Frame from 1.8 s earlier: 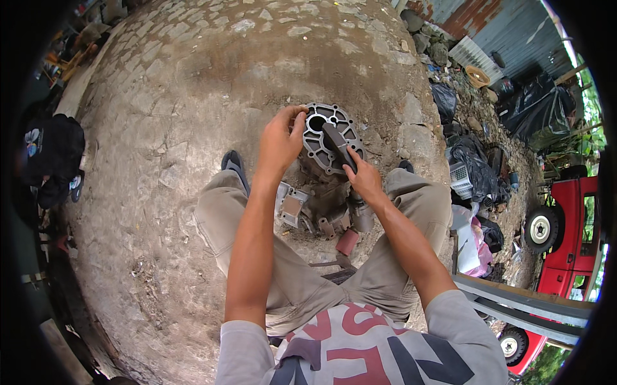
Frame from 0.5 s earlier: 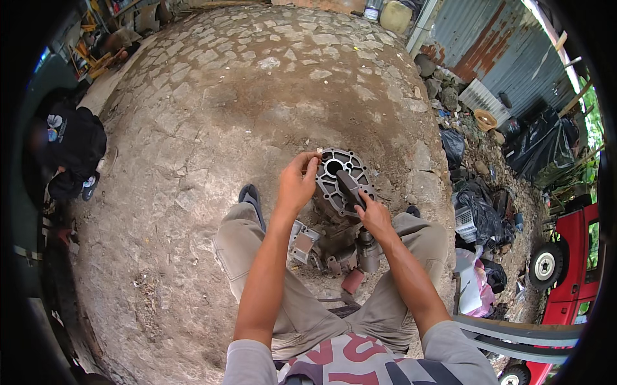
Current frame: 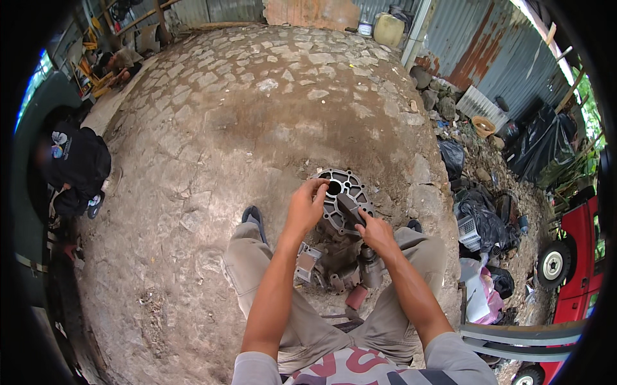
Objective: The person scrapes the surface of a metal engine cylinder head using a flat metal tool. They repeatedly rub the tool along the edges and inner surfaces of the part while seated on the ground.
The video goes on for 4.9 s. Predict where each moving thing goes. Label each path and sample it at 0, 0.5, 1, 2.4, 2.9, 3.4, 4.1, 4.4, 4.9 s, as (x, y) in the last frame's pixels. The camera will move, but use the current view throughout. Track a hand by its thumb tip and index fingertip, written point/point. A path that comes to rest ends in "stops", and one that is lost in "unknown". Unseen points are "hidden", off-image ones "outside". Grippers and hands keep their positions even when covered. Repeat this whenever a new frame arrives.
dark wooden wire brush: (352, 212) (353, 213) (354, 193) (347, 207) (349, 206) (365, 202) (346, 201) (353, 197) (358, 196)
left hand: (324, 186)/(325, 182) (331, 199)/(330, 192) (329, 225)/(326, 211) (329, 223)/(326, 209) (285, 163)/(292, 160) (257, 166)/(267, 160) (271, 161)/(280, 158) (276, 161)/(284, 158) (281, 161)/(288, 159)
right hand: (357, 226)/(361, 208) (358, 229)/(362, 210) (359, 218)/(369, 195) (359, 227)/(367, 216) (358, 226)/(368, 214) stops

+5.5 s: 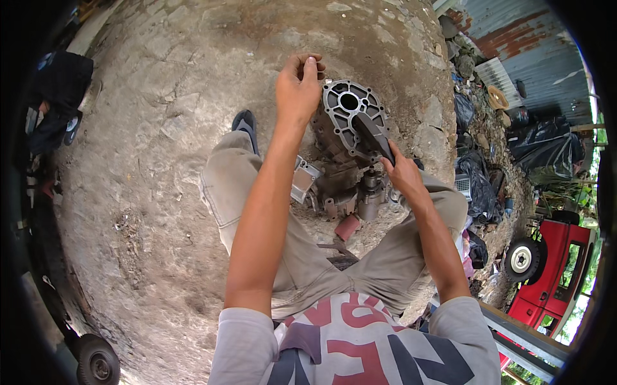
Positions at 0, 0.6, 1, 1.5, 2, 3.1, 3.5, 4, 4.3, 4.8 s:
dark wooden wire brush: (374, 138) (372, 133) (365, 131) (370, 132) (376, 130) (377, 105) stops
right hand: (383, 158)/(392, 141) (374, 149)/(383, 135) (369, 156)/(381, 138) (370, 149)/(375, 138) (388, 137)/(381, 142) (393, 142)/(386, 120) (391, 140)/(386, 116) stops

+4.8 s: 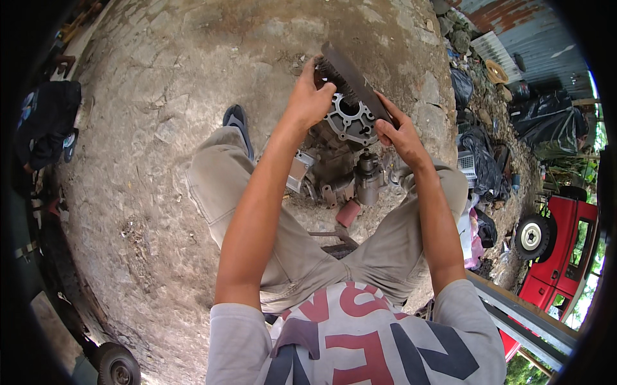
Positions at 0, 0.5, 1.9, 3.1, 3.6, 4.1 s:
dark wooden wire brush: (358, 85) (372, 96) (360, 110) (345, 112) (346, 109) (362, 88)
left hand: (332, 83)/(322, 58) (314, 65)/(296, 45) (281, 44)/(275, 35) (333, 95)/(327, 78) (311, 53)/(300, 36) (329, 106)/(324, 88)
right hand: (375, 124)/(373, 96) (376, 120)/(385, 98) (361, 138)/(375, 122) (355, 135)/(361, 115) (353, 125)/(358, 107) (380, 110)/(378, 106)

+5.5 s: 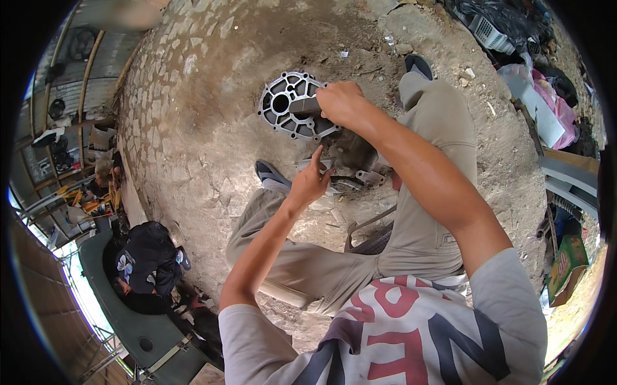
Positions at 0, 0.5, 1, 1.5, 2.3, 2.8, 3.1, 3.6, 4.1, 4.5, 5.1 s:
dark wooden wire brush: (311, 105) (311, 100) (312, 105) (311, 82) (319, 80) (314, 101) (319, 110) (320, 107) (322, 104) (319, 104) (301, 103)
left hand: (329, 171)/(318, 145) (320, 166)/(310, 138) (327, 159)/(313, 134) (303, 147)/(286, 122) (311, 146)/(307, 125) (338, 164)/(326, 147) (326, 174)/(319, 157) (295, 161)/(286, 144) (311, 161)/(302, 142) stops
right hand: (328, 106)/(326, 105) (325, 110)/(322, 94) (327, 112)/(320, 91) (324, 93)/(321, 72) (330, 95)/(330, 76) (338, 114)/(330, 95) (351, 110)/(335, 92) (346, 110)/(336, 88) (352, 120)/(337, 90) (347, 118)/(332, 90) (319, 104)/(309, 85)

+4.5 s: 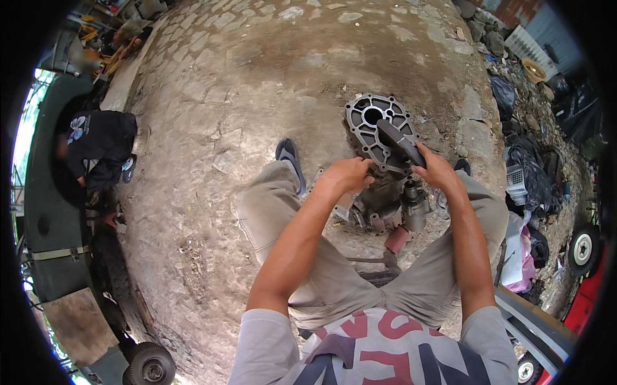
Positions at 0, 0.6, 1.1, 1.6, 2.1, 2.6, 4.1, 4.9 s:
dark wooden wire brush: (402, 143) (407, 134) (403, 136) (398, 135) (401, 134) (403, 130) (385, 122) (385, 127)
right hand: (415, 170)/(419, 142) (420, 148)/(423, 129) (411, 150)/(414, 133) (402, 146)/(406, 132) (408, 145)/(412, 132) (409, 141)/(414, 131) (394, 136)/(397, 126) (392, 150)/(396, 133)

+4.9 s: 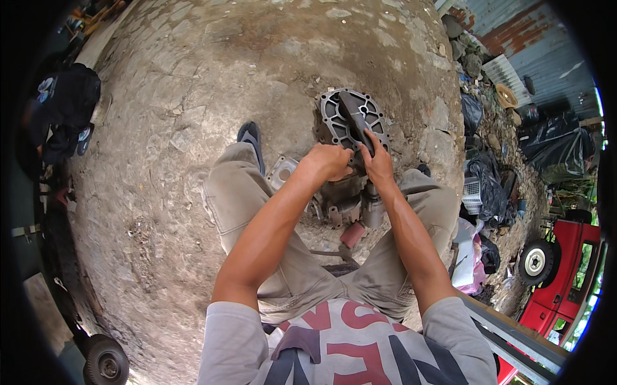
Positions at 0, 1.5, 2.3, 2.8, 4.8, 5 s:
dark wooden wire brush: (358, 121) (358, 118) (361, 117) (363, 127) (368, 145) (368, 141)
right hand: (361, 145)/(367, 129) (364, 135)/(368, 122) (364, 126)/(371, 120) (375, 151)/(383, 140) (374, 174)/(386, 167) (373, 170)/(386, 162)

